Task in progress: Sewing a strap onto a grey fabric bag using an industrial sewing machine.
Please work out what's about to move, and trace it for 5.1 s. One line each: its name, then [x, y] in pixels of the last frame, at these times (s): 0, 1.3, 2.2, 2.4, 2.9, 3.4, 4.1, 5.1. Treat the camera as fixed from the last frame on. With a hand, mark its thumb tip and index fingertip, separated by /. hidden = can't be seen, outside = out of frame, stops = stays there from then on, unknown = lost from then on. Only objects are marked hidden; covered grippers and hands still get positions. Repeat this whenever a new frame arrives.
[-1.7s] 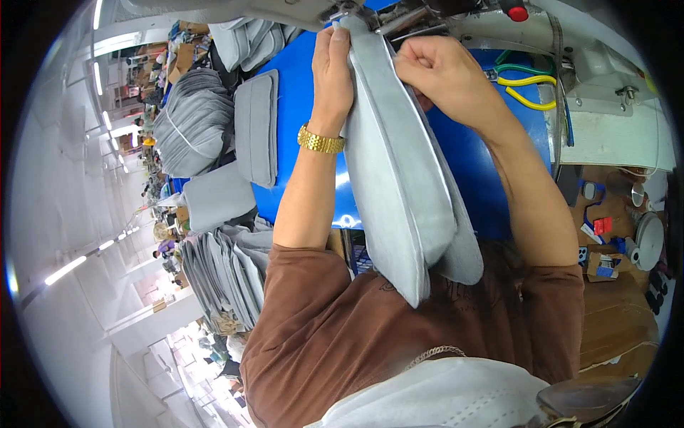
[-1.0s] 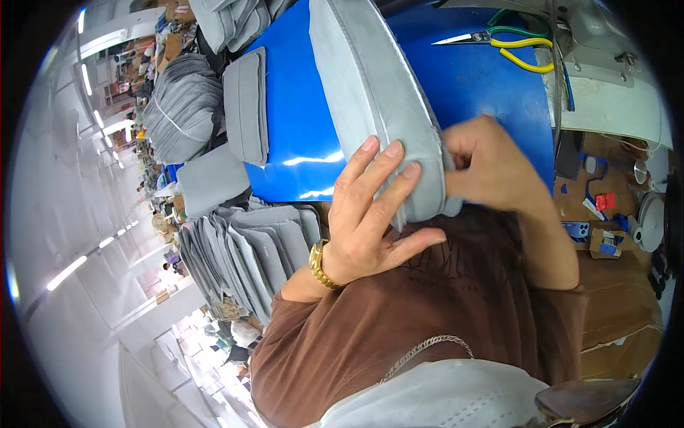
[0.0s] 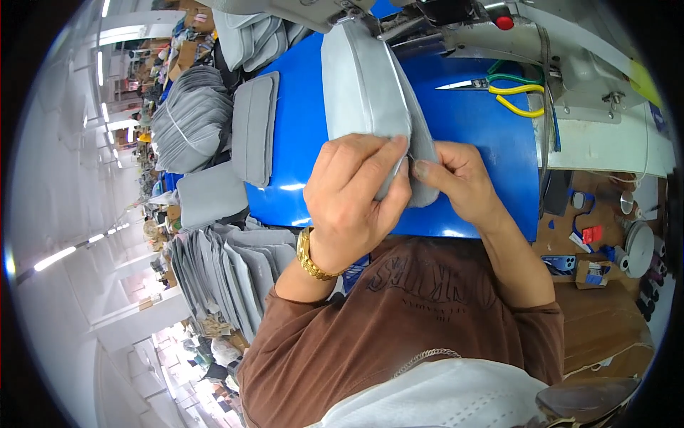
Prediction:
grey fabric bag with sewn side band: [372, 107] [341, 55] [343, 57] [343, 55] [348, 52] [315, 74] [372, 171] [361, 87]
left hand: [395, 170]/[400, 141] [403, 92]/[405, 75] [405, 107]/[368, 70] [355, 92]/[366, 56] [373, 95]/[388, 66] [384, 81]/[384, 52] [379, 104]/[365, 91] [384, 142]/[395, 119]
right hand: [414, 164]/[415, 179] [390, 95]/[395, 95] [370, 97]/[383, 92] [381, 96]/[384, 104] [374, 87]/[385, 99] [385, 68]/[392, 86] [386, 154]/[402, 168] [408, 109]/[412, 138]

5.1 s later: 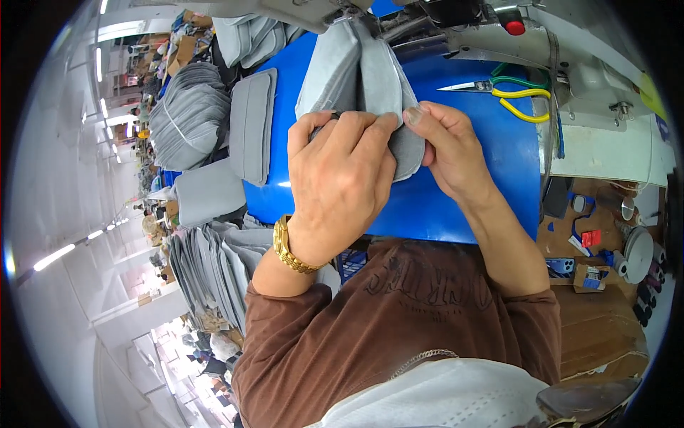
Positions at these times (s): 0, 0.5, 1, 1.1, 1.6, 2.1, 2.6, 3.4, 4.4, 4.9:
grey fabric bag with sewn side band: [358, 88] [351, 52] [346, 47] [312, 44] [305, 73] [300, 83] [355, 201] [375, 174] [384, 164] [390, 158]
left hand: [381, 146]/[393, 123] [382, 91]/[393, 76] [389, 89]/[386, 80] [388, 76]/[385, 70] [378, 74]/[385, 49] [371, 72]/[380, 58] [391, 65]/[382, 47] [400, 65]/[363, 48] [346, 49]/[337, 46] [360, 41]/[353, 57]
right hand: [407, 111]/[411, 141] [400, 78]/[408, 105] [377, 104]/[382, 117] [375, 94]/[381, 107] [374, 86]/[356, 95] [367, 75]/[362, 91] [383, 63]/[381, 80] [385, 80]/[392, 91] [392, 84]/[391, 100] [396, 76]/[388, 93]

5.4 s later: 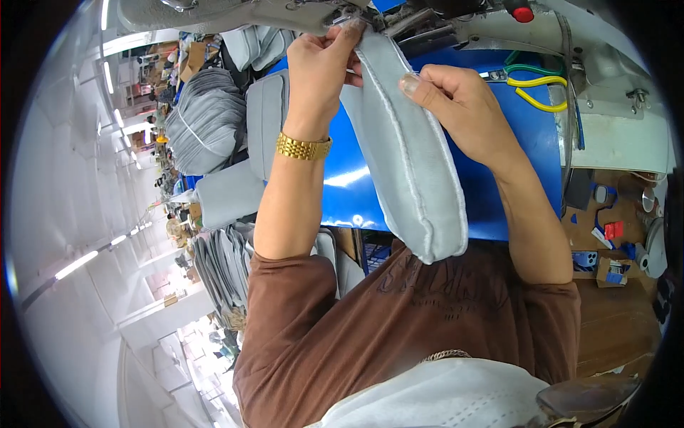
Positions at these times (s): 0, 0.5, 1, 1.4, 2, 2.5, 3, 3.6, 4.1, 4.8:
grey fabric bag with sewn side band: [404, 144] [411, 135] [414, 131] [403, 110] [382, 78] [382, 64] [373, 64] [357, 33] [374, 25] [267, 125]
left hand: [363, 29]/[363, 46] [357, 19]/[360, 31] [413, 103]/[379, 61] [410, 94]/[380, 57] [385, 15]/[368, 0] [408, 16]/outside [401, 17]/[398, 0] [391, 62]/[395, 19] [417, 52]/[419, 17] [268, 175]/[250, 170]
right hand: [404, 90]/[420, 109] [508, 43]/[505, 65] [436, 121]/[453, 148] [430, 88]/[444, 114] unknown

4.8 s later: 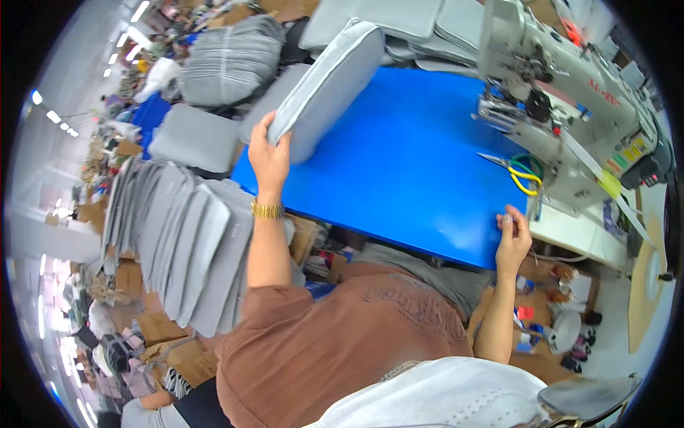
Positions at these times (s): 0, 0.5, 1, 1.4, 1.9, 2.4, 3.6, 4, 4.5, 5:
grey fabric bag with sewn side band: [326, 91] [347, 116] [315, 14] hidden hidden hidden hidden hidden hidden hidden
grey fabric panel with logo: hidden hidden hidden hidden hidden [186, 212] [408, 172] [403, 170] [410, 178] [410, 178]
grey fabric strap loop: hidden hidden hidden hidden hidden hidden [539, 389] [536, 373] [554, 335] [499, 271]
left hand: [287, 129]/[274, 114] [282, 155]/[280, 142] [251, 26]/[260, 24] [344, 100]/[337, 97] [301, 167]/[297, 153] [165, 214]/[161, 199] [425, 176]/[431, 154] [420, 172]/[426, 152] [485, 254]/[505, 230] [470, 317]/[495, 267]
right hand: [508, 217]/[508, 209] [493, 214]/[491, 209] [493, 225]/[491, 222] [497, 227]/[495, 225] [502, 215]/[501, 210] [499, 216]/[499, 211] [555, 417]/[556, 417] [533, 380]/[543, 378] [582, 328]/[599, 321] [511, 248]/[528, 214]

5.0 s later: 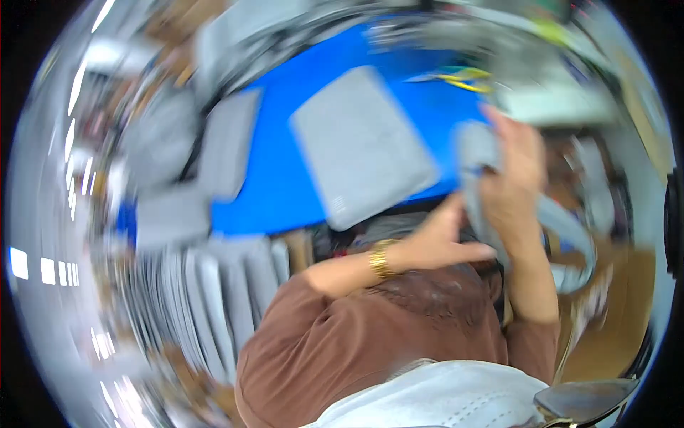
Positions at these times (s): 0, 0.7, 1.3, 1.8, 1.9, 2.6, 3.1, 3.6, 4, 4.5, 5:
grey fabric panel with logo: [361, 144] [361, 144] [361, 144] [361, 144] [361, 144] [361, 144] [361, 144] [361, 144] [361, 144] [345, 157] [356, 153]
grey fabric strap loop: [486, 187] [553, 223] [431, 217] [385, 220] [385, 204] [366, 159] [390, 163] [374, 152] [372, 153] [380, 143] [388, 128]
left hand: [485, 249]/[485, 184] [487, 261]/[470, 268] [322, 169]/[349, 155] [252, 183]/[270, 185] [247, 170]/[268, 158] [367, 182]/[368, 182] [362, 174]/[361, 163] [365, 114]/[364, 111] [368, 133]/[367, 129] [383, 109]/[378, 110] [379, 107]/[373, 102]
right hand: [486, 156]/[481, 110] [603, 168]/[606, 148] [542, 142]/[513, 148] [560, 135]/[521, 129] [553, 141]/[515, 132] [414, 109]/[395, 115] [384, 160]/[395, 129] [380, 162]/[385, 149] [379, 146]/[382, 148] [388, 144]/[397, 146] [395, 130]/[404, 132]

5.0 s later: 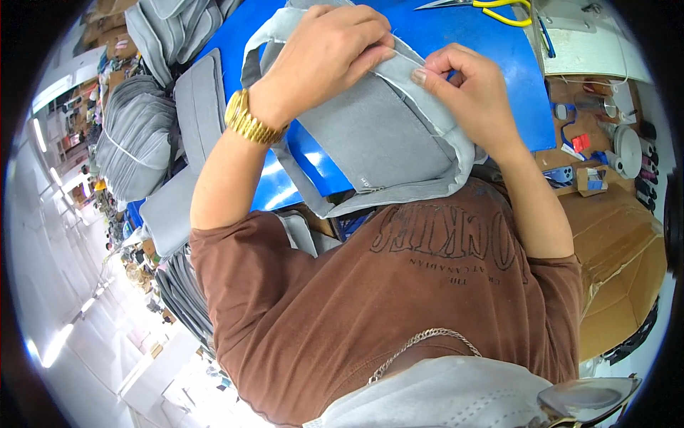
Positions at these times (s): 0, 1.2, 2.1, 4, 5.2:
grey fabric panel with logo: [369, 123] [367, 153] [361, 153] [404, 6] [384, 4]
grey fabric strap loop: [406, 80] [407, 103] [397, 102] [346, 38] [350, 44]
left hand: [389, 51]/[379, 44] [382, 77]/[385, 67] [391, 68]/[376, 63] [341, 13]/outside [367, 19]/outside
right hand: [416, 79]/[427, 78] [426, 107]/[435, 103] [412, 94]/[419, 95] [401, 2]/outside [378, 6]/[383, 9]

